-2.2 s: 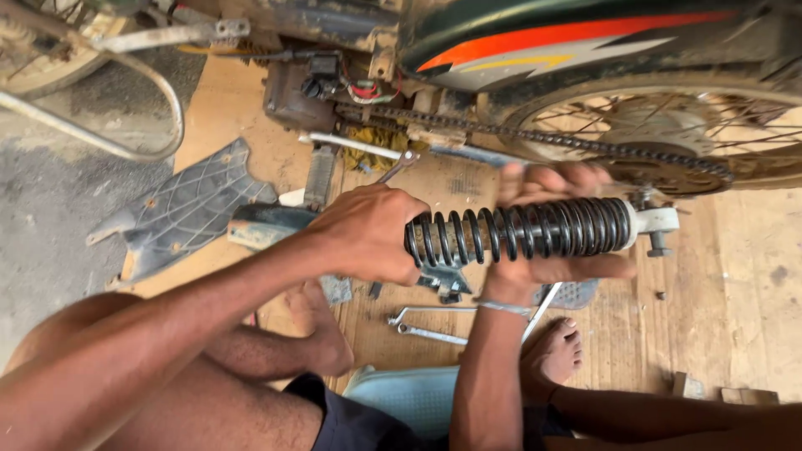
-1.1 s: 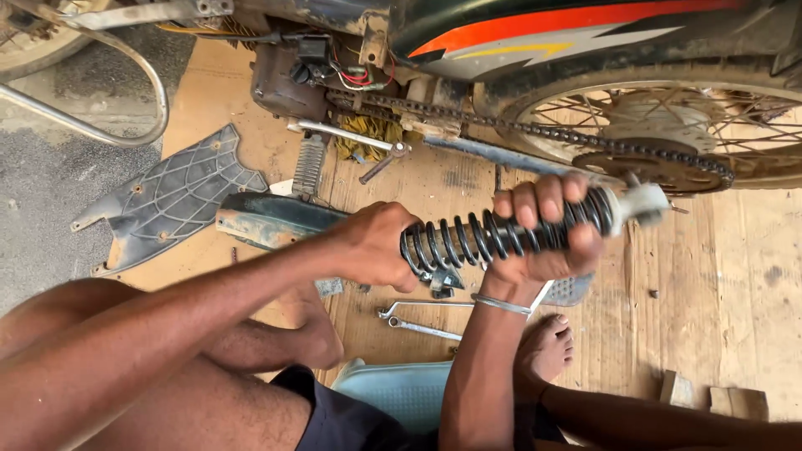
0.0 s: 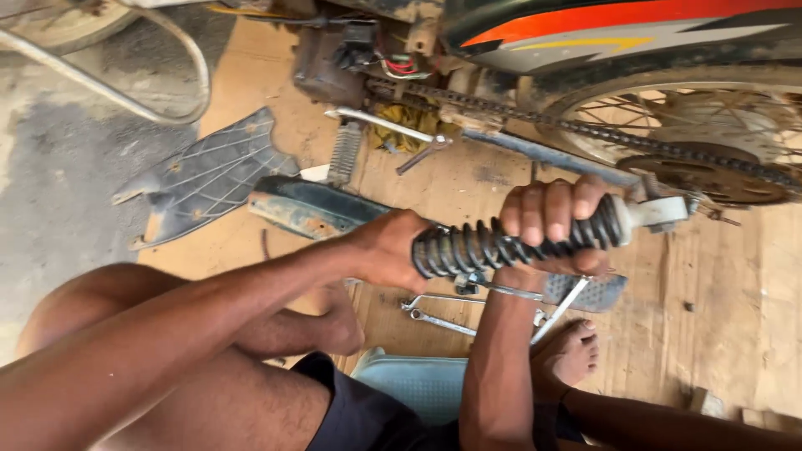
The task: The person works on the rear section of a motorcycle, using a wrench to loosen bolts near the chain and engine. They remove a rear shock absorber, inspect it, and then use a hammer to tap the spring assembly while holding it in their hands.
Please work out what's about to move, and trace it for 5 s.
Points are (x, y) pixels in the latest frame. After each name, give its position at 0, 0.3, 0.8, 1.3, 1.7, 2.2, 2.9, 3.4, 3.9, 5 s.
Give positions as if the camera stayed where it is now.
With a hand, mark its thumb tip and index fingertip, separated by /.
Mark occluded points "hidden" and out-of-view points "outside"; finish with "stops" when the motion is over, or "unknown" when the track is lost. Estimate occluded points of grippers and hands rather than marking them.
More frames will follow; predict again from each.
shock absorber with black coil spring: (499, 243) (513, 256) (509, 250) (523, 224) (495, 198) (497, 216) (508, 238) (506, 226) stops
left hand: (415, 294)/(416, 271) (415, 313)/(437, 268) (475, 284)/(475, 254) (479, 284)/(471, 273) (458, 235)/(451, 222) (457, 265)/(458, 228) (425, 298)/(399, 297) (397, 280)/(390, 277) (412, 279)/(407, 262) (418, 284)/(410, 272)
right hand: (583, 258)/(576, 210) (615, 274)/(599, 233) (639, 263)/(625, 222) (634, 208)/(597, 180) (570, 150)/(557, 144) (560, 189)/(552, 175) (630, 228)/(606, 197) (618, 200)/(596, 177) (618, 181)/(593, 171) (605, 197)/(583, 172)

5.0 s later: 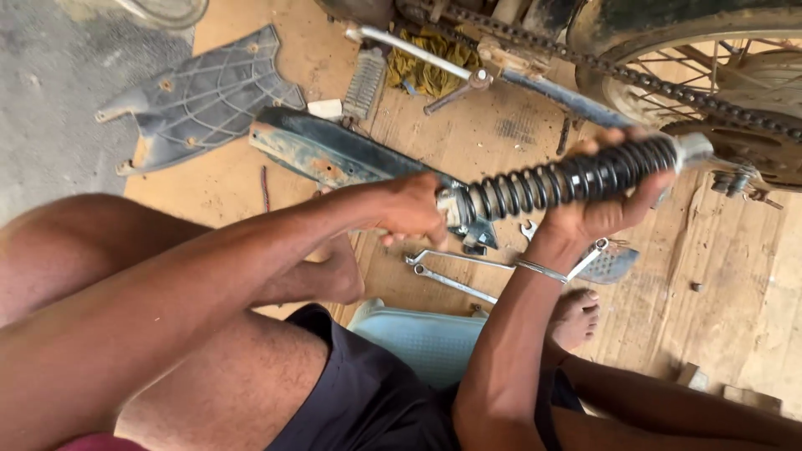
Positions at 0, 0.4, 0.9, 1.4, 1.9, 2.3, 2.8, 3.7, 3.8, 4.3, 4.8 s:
shock absorber with black coil spring: (545, 187) (546, 185) (525, 169) (552, 180) (545, 176) (563, 180) (527, 174) (534, 177) (530, 173) (516, 177) (529, 183)
left hand: (436, 238)/(429, 225) (435, 229)/(427, 224) (401, 177)/(422, 151) (431, 218)/(437, 202) (441, 224)/(431, 205) (461, 246)/(443, 236) (423, 197)/(427, 182) (422, 203)/(428, 184) (412, 195)/(421, 174) (415, 174)/(433, 145) (445, 234)/(425, 216)
right hand: (665, 173)/(644, 142) (657, 146)/(648, 131) (629, 142)/(625, 142) (673, 159)/(653, 140) (656, 169)/(637, 144) (681, 153)/(663, 135) (626, 146)/(616, 143) (629, 142)/(612, 145) (624, 139)/(610, 144) (595, 154)/(594, 163) (591, 145)/(592, 149)

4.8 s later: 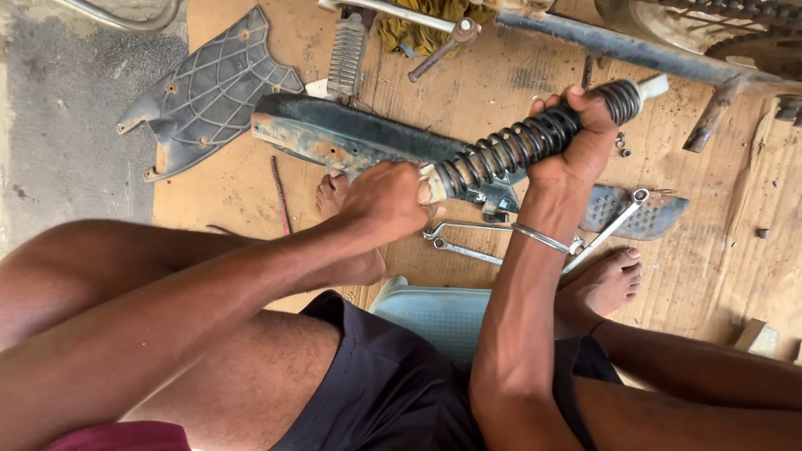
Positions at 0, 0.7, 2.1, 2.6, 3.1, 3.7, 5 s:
shock absorber with black coil spring: (514, 148) (559, 193) (649, 172) outside (622, 140) (592, 108) (627, 176)
left hand: (432, 215)/(409, 198) (438, 275)/(422, 261) (548, 230)/(526, 201) (589, 229)/(581, 205) (533, 185)/(535, 172) (553, 160)/(517, 108) (596, 205)/(590, 158)
right hand: (578, 94)/(581, 98) (656, 201)/(667, 145) (676, 121)/(739, 107) outside (609, 108)/(697, 96) (547, 91)/(619, 77) (693, 162)/(748, 173)

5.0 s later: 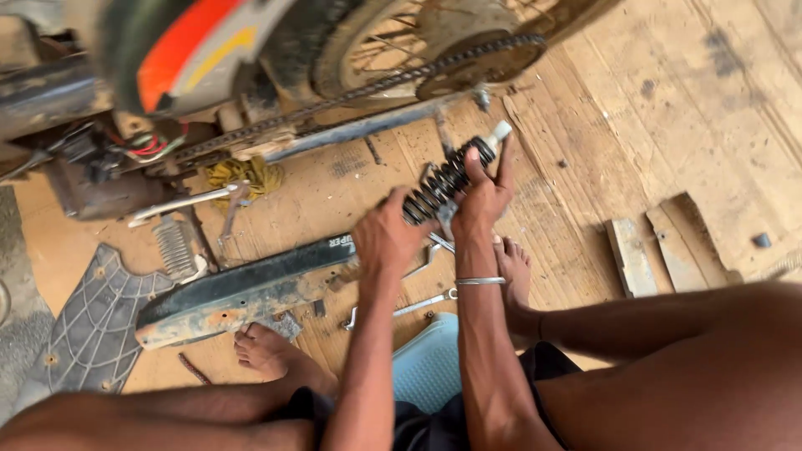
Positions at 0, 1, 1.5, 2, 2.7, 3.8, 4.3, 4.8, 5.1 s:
shock absorber with black coil spring: (439, 188) (420, 114) (386, 82) (450, 149) (488, 100) (336, 141) (384, 187) (345, 128) (345, 101)
left hand: (434, 223)/(405, 193) (450, 141)/(437, 87) (419, 106)/(405, 76) (467, 175)/(447, 141) (538, 150)/(517, 102) (434, 171)/(404, 105) (472, 193)/(455, 137) (453, 164)/(437, 96) (437, 143)/(415, 70)
right hand: (468, 152)/(510, 132) (507, 91)/(505, 96) (485, 81)/(469, 86) (545, 120)/(581, 119) (620, 149)/(653, 105) (483, 136)/(478, 129) (496, 142)/(491, 140) (483, 133)/(477, 133) (495, 125)/(497, 122)

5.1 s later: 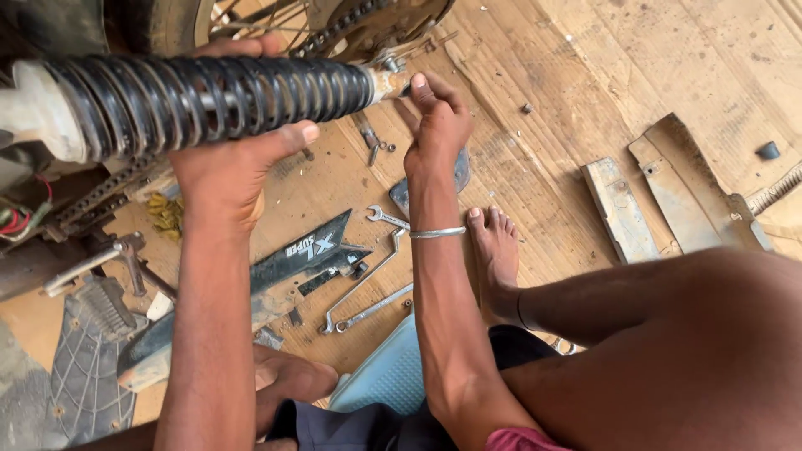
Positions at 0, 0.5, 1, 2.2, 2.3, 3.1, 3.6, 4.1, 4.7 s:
shock absorber with black coil spring: (213, 100) (216, 126) (260, 118) (249, 113) (234, 102) (253, 81) (236, 89) (229, 95) (231, 103)
long silver offset ring wrench: hidden hidden hidden (445, 195) (442, 190) hidden hidden (492, 40) (514, 97)
left hand: (319, 133)/(254, 51) (322, 145)/(264, 73) (347, 135)/(291, 61) (318, 133)/(246, 66) (315, 128)/(246, 61) (318, 112)/(257, 47) (314, 113)/(257, 47) (305, 122)/(244, 53) (307, 129)/(240, 62)
right hand: (421, 79)/(425, 73) (486, 57)/(488, 46) (501, 37)/(499, 31) (435, 221)/(464, 226) (436, 238)/(453, 232) (490, 169)/(479, 160) (526, 106)/(509, 112) (549, 15)/(566, 8) (560, 69)/(561, 54)

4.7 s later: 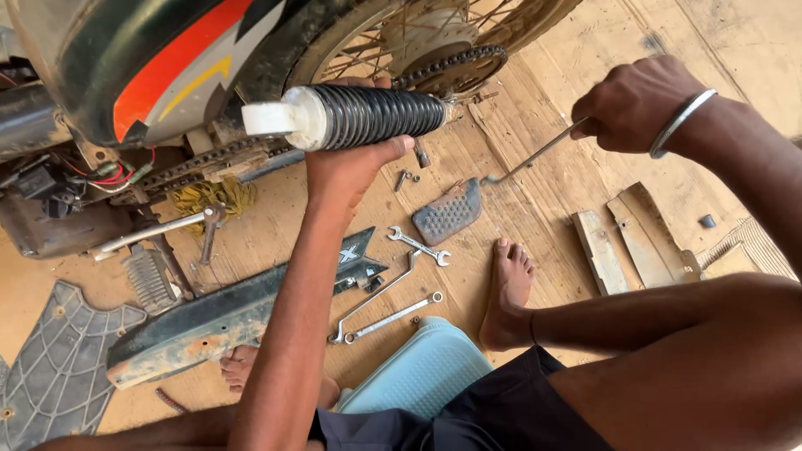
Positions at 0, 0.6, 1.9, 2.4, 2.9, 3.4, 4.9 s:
long silver offset ring wrench: (544, 150) (540, 123) hidden (509, 102) (520, 147) (530, 194) (502, 85)
right hand: (587, 133)/(586, 124) (593, 118)/(593, 111) (557, 160)/(553, 168) (569, 89)/(564, 91) (555, 108)/(546, 107) (554, 143)/(545, 150) (568, 67)/(568, 65)

